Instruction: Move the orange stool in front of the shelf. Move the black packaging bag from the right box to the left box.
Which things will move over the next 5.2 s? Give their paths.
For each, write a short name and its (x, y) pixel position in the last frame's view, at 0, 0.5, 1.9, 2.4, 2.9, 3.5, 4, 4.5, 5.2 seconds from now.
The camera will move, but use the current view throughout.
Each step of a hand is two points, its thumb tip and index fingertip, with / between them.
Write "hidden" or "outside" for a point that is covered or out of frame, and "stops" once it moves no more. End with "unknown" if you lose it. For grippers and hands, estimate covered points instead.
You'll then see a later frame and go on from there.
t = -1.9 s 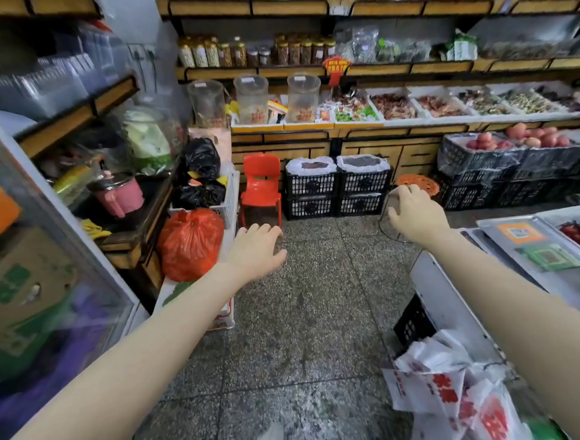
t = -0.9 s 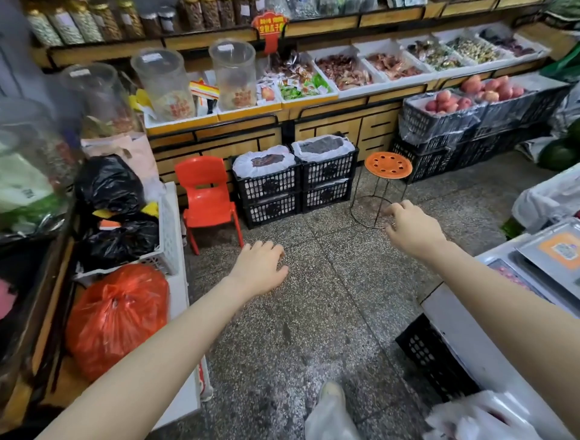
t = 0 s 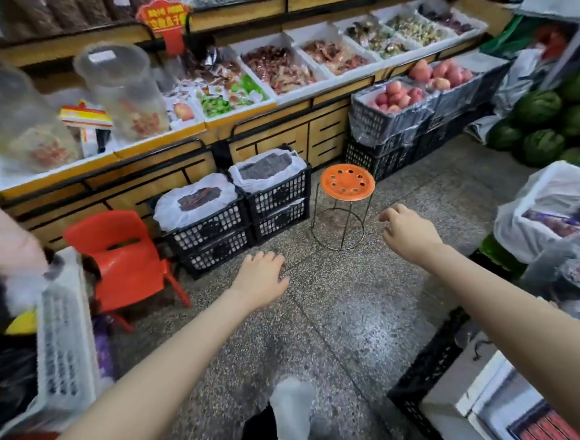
left hand: (290, 269)/(284, 256) (310, 203)/(307, 198) (393, 108)/(388, 109) (405, 90)/(398, 92) (391, 83)/(384, 86) (345, 73)/(339, 76) (327, 74)/(322, 79) (312, 79)/(305, 83) (297, 87)/(288, 87)
right hand: (384, 221)/(382, 210) (395, 169)/(395, 164) (426, 81)/(426, 80) (423, 64)/(419, 64) (403, 61)/(399, 62) (359, 51)/(354, 50) (341, 63)/(337, 64) (324, 64)/(320, 67) (302, 83)/(299, 82)

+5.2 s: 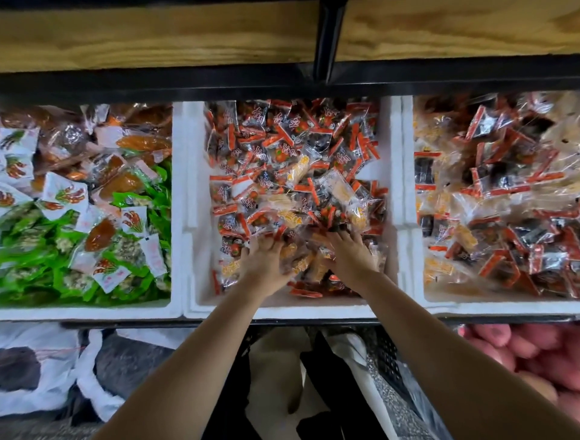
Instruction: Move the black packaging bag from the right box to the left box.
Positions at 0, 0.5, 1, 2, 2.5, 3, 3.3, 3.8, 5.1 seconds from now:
small yellow snack packet: (294, 257) (288, 251) (421, 242) hidden hidden hidden hidden hidden hidden
small yellow snack packet: (319, 267) (317, 247) (484, 228) hidden hidden hidden hidden hidden hidden
small yellow snack packet: hidden hidden (321, 263) (309, 263) (306, 258) (451, 233) (464, 250) hidden hidden
small yellow snack packet: hidden hidden hidden (379, 261) (377, 269) (484, 253) (484, 246) hidden hidden
long clear yellow snack packet: (346, 200) (346, 200) (346, 200) (346, 200) (346, 200) (346, 200) (346, 200) (346, 200) (331, 192)
left hand: (295, 266)/(283, 236) (297, 256)/(289, 240) (435, 246)/(425, 230) (311, 272)/(297, 249) (308, 265)/(299, 255) (449, 241)/(436, 226) (443, 254)/(444, 235) (274, 275)/(262, 254) (306, 214)/(279, 218)
right hand: (322, 255)/(327, 231) (317, 255)/(317, 240) (475, 239)/(492, 242) (387, 260)/(370, 224) (377, 261)/(379, 252) (489, 236)/(492, 227) (489, 247)/(491, 222) (371, 240)/(373, 210) (322, 199)/(339, 186)

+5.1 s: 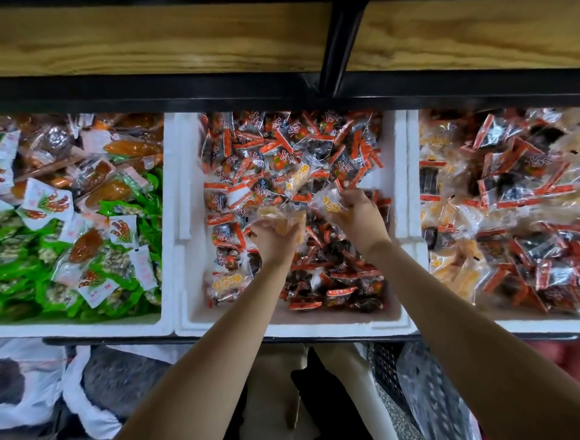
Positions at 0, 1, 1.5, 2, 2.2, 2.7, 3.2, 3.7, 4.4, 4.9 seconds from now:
bunch of yellow snack packets: (279, 219) (307, 243) (438, 222) (466, 242) hidden hidden hidden hidden hidden hidden
long clear yellow snack packet: (332, 202) (346, 244) (498, 223) (497, 243) hidden hidden hidden hidden hidden hidden
clear pale yellow snack packets: (276, 265) (276, 265) (276, 265) (276, 265) (276, 265) (267, 242) (279, 255) (237, 266) (264, 270) (436, 256)
bright yellow snack packet: (297, 179) (297, 179) (297, 179) (297, 179) (297, 179) (297, 179) (304, 184) (318, 212) (362, 268) (474, 262)
left hand: (305, 224)/(277, 228) (322, 245)/(304, 240) (450, 238)/(436, 238) (455, 249)/(453, 232) (391, 272)/(392, 255) (265, 258)/(254, 231) (278, 262)/(272, 246) (238, 274)/(232, 265) (271, 281)/(257, 264) (454, 270)/(421, 245)
right hand: (323, 211)/(341, 196) (329, 258)/(342, 242) (478, 234)/(491, 225) (508, 252)/(510, 222) (461, 261)/(448, 239) (321, 221)/(300, 183) (308, 202)/(299, 186) (332, 225)/(326, 206) (355, 270)/(365, 270) (471, 272)/(477, 264)

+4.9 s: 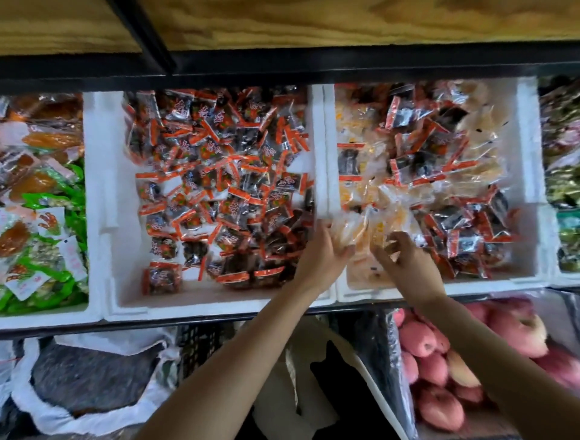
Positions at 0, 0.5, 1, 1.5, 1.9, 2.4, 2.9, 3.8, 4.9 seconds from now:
clear pale yellow snack packets: (347, 230) (362, 224) hidden hidden hidden hidden hidden hidden hidden
black packet with orange edges: hidden hidden hidden hidden (452, 250) (420, 241) (372, 250) (211, 211) hidden
black packet with orange edges: hidden hidden hidden (462, 257) (486, 250) (465, 239) (448, 246) (275, 215) hidden
left hand: (360, 241)/(336, 221) (336, 246)/(336, 216) (352, 234)/(359, 215) (408, 248)/(419, 226) (461, 266)/(456, 235) (430, 247)/(417, 231) (375, 260)/(374, 244) (219, 220)/(216, 201) (429, 227)/(442, 206)
right hand: (376, 242)/(386, 235) (381, 239)/(379, 202) (403, 244)/(400, 216) (452, 265)/(478, 225) (470, 260)/(488, 238) (458, 255)/(474, 232) (449, 264)/(450, 246) (299, 228)/(285, 201) (494, 243)/(506, 217)

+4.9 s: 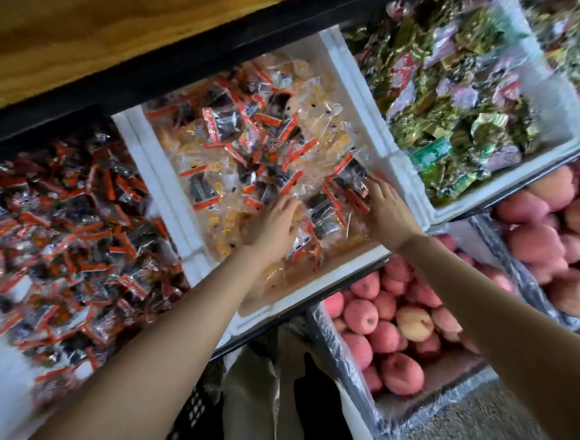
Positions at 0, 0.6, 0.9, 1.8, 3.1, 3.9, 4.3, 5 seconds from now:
black packet with orange edges: (323, 214) (323, 214) (323, 214) (311, 205) (92, 294) hidden hidden hidden
black packet with orange edges: (352, 174) (348, 179) (346, 176) (339, 199) (130, 251) hidden hidden hidden
left hand: (295, 223)/(300, 195) (311, 214)/(295, 198) (330, 216)/(327, 182) (317, 201)/(298, 190) (91, 304)/(91, 282) (253, 257)/(262, 228) (295, 249)/(289, 215) (282, 249)/(270, 232)
right hand: (362, 211)/(365, 180) (344, 206)/(352, 169) (356, 223)/(357, 181) (336, 204)/(347, 189) (139, 279)/(142, 246) (325, 248)/(328, 229) (334, 221)/(331, 215) (312, 266)/(306, 235)

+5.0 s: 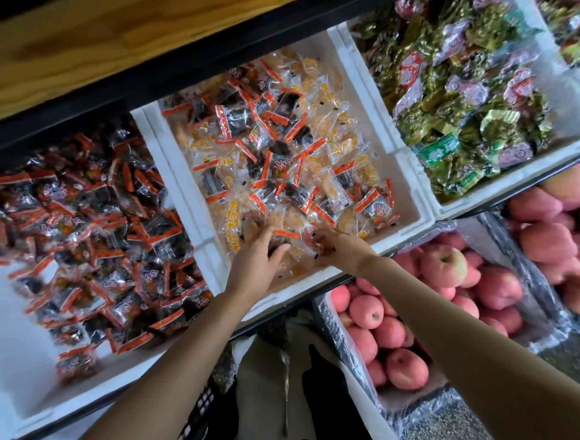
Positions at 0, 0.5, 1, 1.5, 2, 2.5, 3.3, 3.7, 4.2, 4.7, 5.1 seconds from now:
bunch of black and orange packets: (282, 240) (276, 244) (295, 227) (307, 212) (282, 216) (138, 270) (116, 242) hidden hidden hidden hidden
black packet with orange edges: (374, 207) (374, 207) (374, 207) (374, 202) (363, 197) (201, 248) (156, 252) hidden hidden hidden hidden
black and orange snack packets: hidden hidden hidden hidden hidden hidden (290, 165) (290, 165) (274, 161) (261, 162) (222, 191)
left hand: (288, 239)/(277, 224) (282, 244)/(270, 233) (300, 213)/(293, 217) (323, 218)/(304, 208) (294, 221)/(280, 212) (145, 276)/(126, 265) (132, 255)/(128, 233) (218, 209)/(210, 185) (224, 183)/(210, 155) (239, 167)/(251, 170) (232, 193)/(219, 178)
right hand: (317, 258)/(311, 228) (327, 234)/(325, 229) (312, 243)/(311, 237) (363, 218)/(380, 189) (363, 206)/(372, 194) (187, 254)/(194, 240) (186, 260)/(182, 254) (283, 192)/(278, 173) (273, 171)/(271, 144) (247, 187)/(263, 161) (242, 195)/(253, 151)

